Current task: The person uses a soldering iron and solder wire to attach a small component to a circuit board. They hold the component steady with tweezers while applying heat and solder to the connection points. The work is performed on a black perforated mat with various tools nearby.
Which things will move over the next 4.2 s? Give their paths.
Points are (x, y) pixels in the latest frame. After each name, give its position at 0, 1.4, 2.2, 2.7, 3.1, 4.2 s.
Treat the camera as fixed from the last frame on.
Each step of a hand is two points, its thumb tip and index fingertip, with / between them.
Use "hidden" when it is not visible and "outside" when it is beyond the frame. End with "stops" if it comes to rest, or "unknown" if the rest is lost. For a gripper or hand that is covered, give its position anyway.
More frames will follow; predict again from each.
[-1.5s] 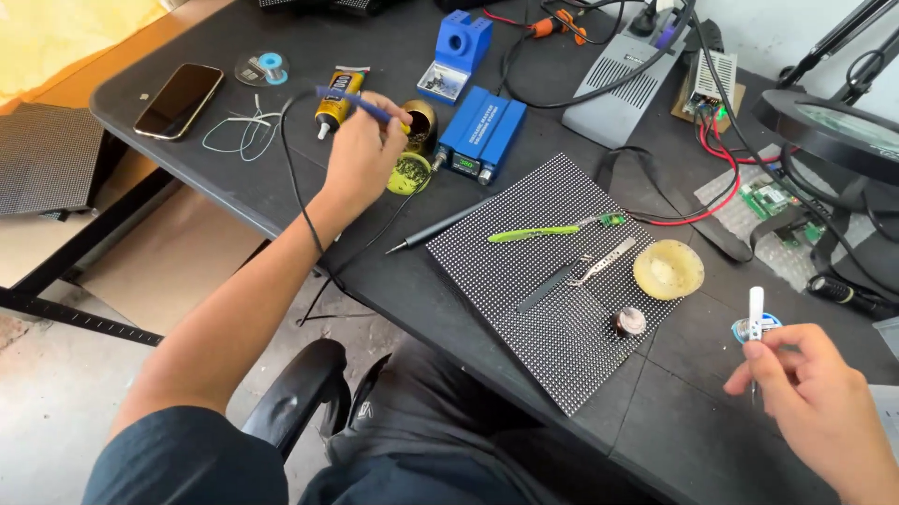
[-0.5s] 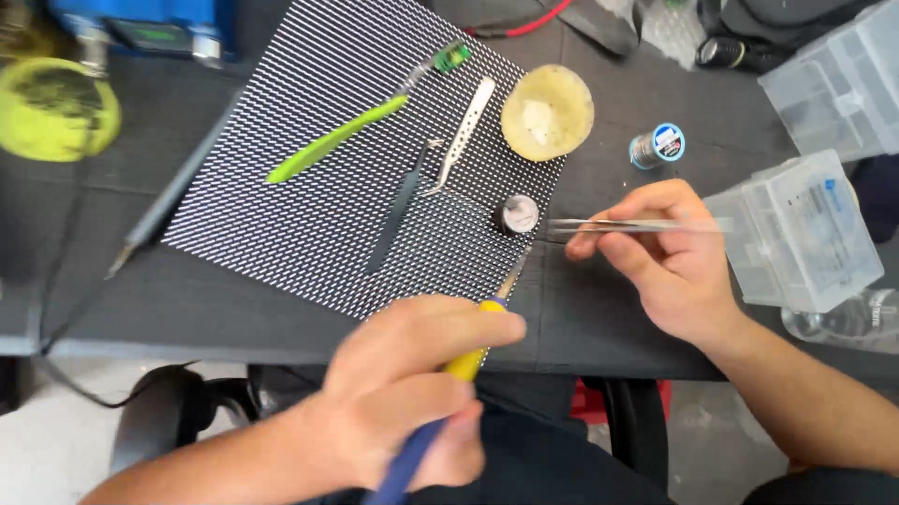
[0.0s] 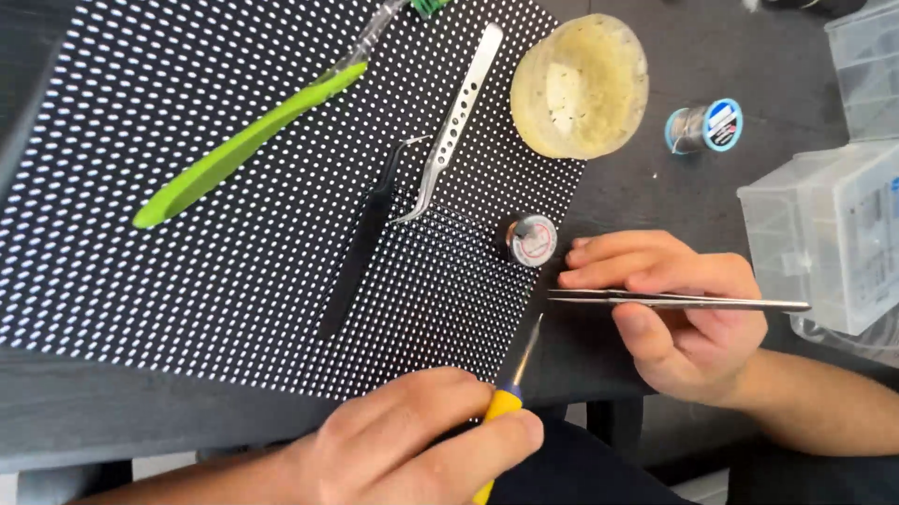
blue and yellow soldering iron: (503, 407) (504, 341) (508, 335) (509, 331) (513, 332) (518, 327)
straight metal tweezers: (677, 300) (658, 279) (657, 283) (661, 280) stops
left hand: (488, 454)/(529, 424) (502, 347)/(527, 353) (509, 355)/(533, 344) (505, 352)/(535, 341) (509, 352)/(540, 340) (514, 350)/(543, 335)
right hand: (630, 307)/(637, 285) (609, 285)/(618, 269) (605, 286)/(613, 270) (609, 285)/(619, 269) (615, 285)/(625, 269) (619, 286)/(625, 269)

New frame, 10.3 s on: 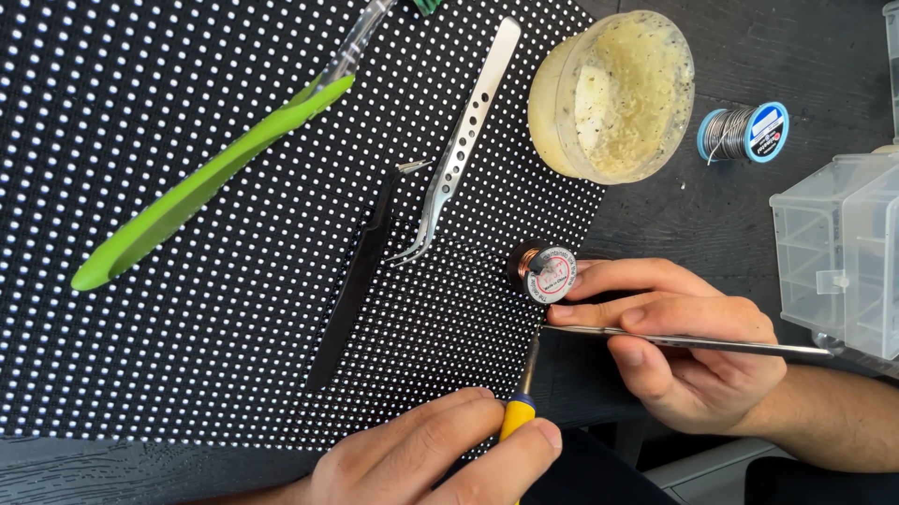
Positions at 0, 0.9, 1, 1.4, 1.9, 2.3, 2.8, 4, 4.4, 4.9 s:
blue and yellow soldering iron: (518, 414) (530, 428) (532, 423) (533, 416) (530, 414) (528, 416) (529, 413) stops
left hand: (505, 450)/(550, 424) (537, 441)/(566, 443) (535, 438)/(567, 438) (538, 428)/(564, 428) (535, 427)/(562, 425) (534, 434)/(560, 430) (532, 425)/(561, 424) (539, 416)/(562, 421) (536, 425)/(562, 422) (538, 415)/(561, 419)

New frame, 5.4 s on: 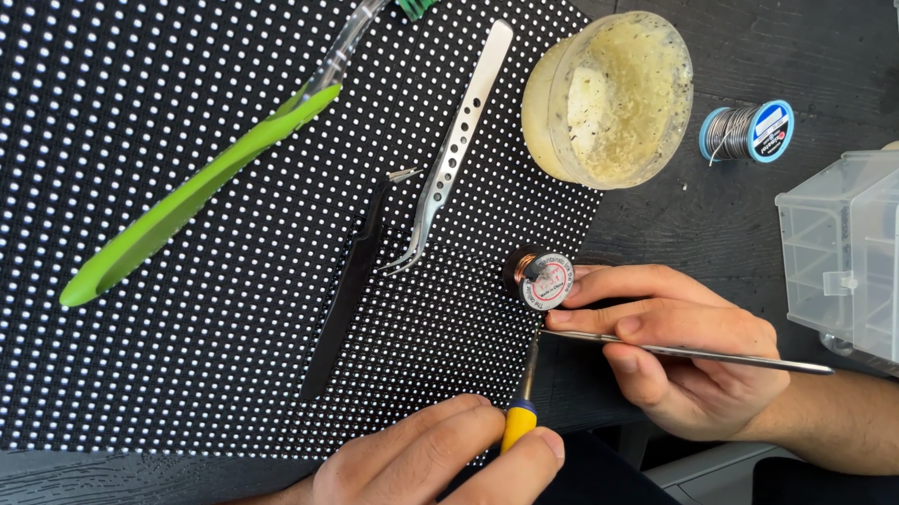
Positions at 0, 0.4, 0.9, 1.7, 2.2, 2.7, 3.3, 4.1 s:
blue and yellow soldering iron: (520, 421) (519, 423) (517, 423) (515, 424) (513, 430) (512, 428) (513, 431) (522, 457)
left hand: (526, 429)/(551, 433) (524, 442)/(552, 434) (522, 434)/(547, 437) (516, 445)/(547, 437) (513, 442)/(544, 445) (517, 440)/(545, 445) (527, 448)/(548, 449) (528, 486)/(557, 473)

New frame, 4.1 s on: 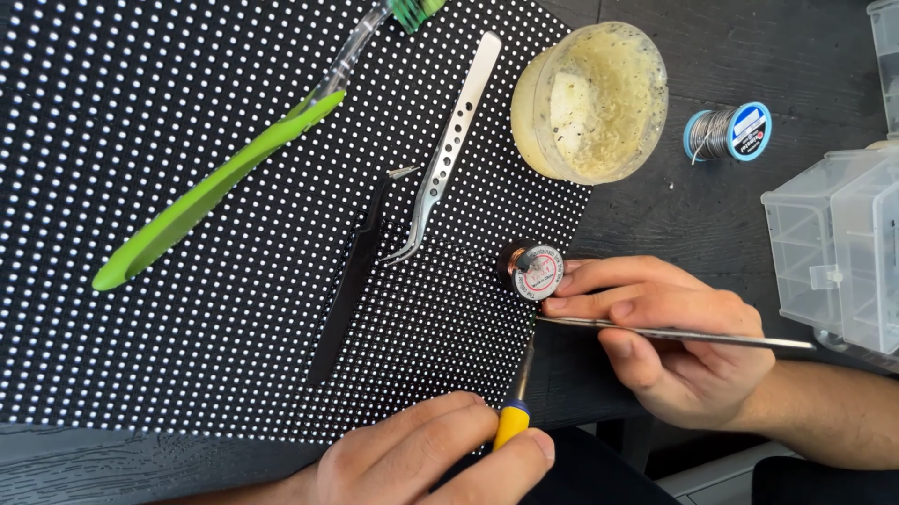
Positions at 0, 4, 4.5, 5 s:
blue and yellow soldering iron: (511, 421) outside outside outside
straight metal tweezers: (674, 332) (889, 426) stops
left hand: (516, 446)/(542, 435) outside outside outside

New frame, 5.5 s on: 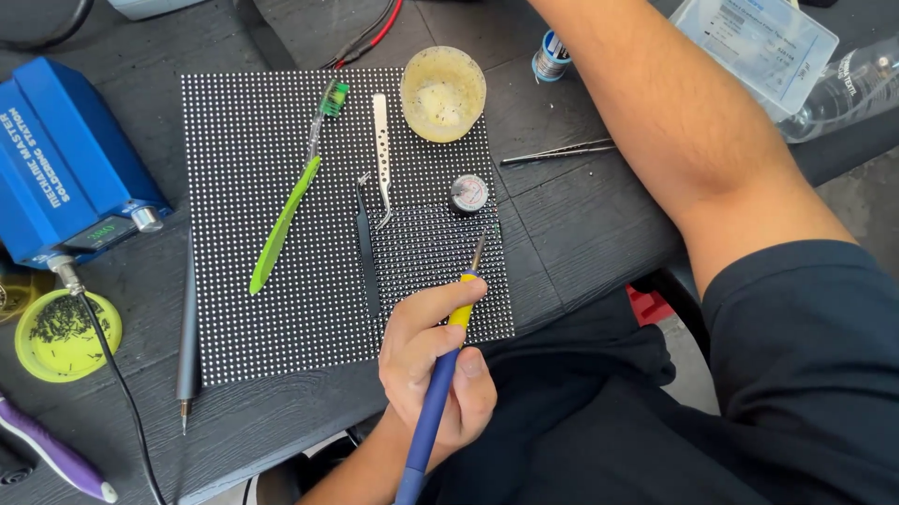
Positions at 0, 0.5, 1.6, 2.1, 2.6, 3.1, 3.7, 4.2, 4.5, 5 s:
blue and yellow soldering iron: (445, 368) (447, 368) (442, 372) (448, 379) (445, 389) (442, 373) (457, 263) (466, 263) (461, 259) (458, 255)
straight metal tweezers: (562, 151) (562, 151) (562, 151) (562, 151) (562, 151) (521, 115) (504, 154) (505, 166) stops
left hand: (474, 350)/(460, 336) (477, 350)/(462, 335) (472, 351)/(458, 337) (479, 354)/(465, 341) (473, 374)/(459, 357) (453, 354)/(449, 350) (453, 284)/(468, 266) (472, 265)/(476, 258) (467, 258)/(474, 252) (462, 254)/(472, 248)
right hand: (435, 42)/(431, 44) (429, 47)/(426, 51) (424, 21)/(423, 27) unknown

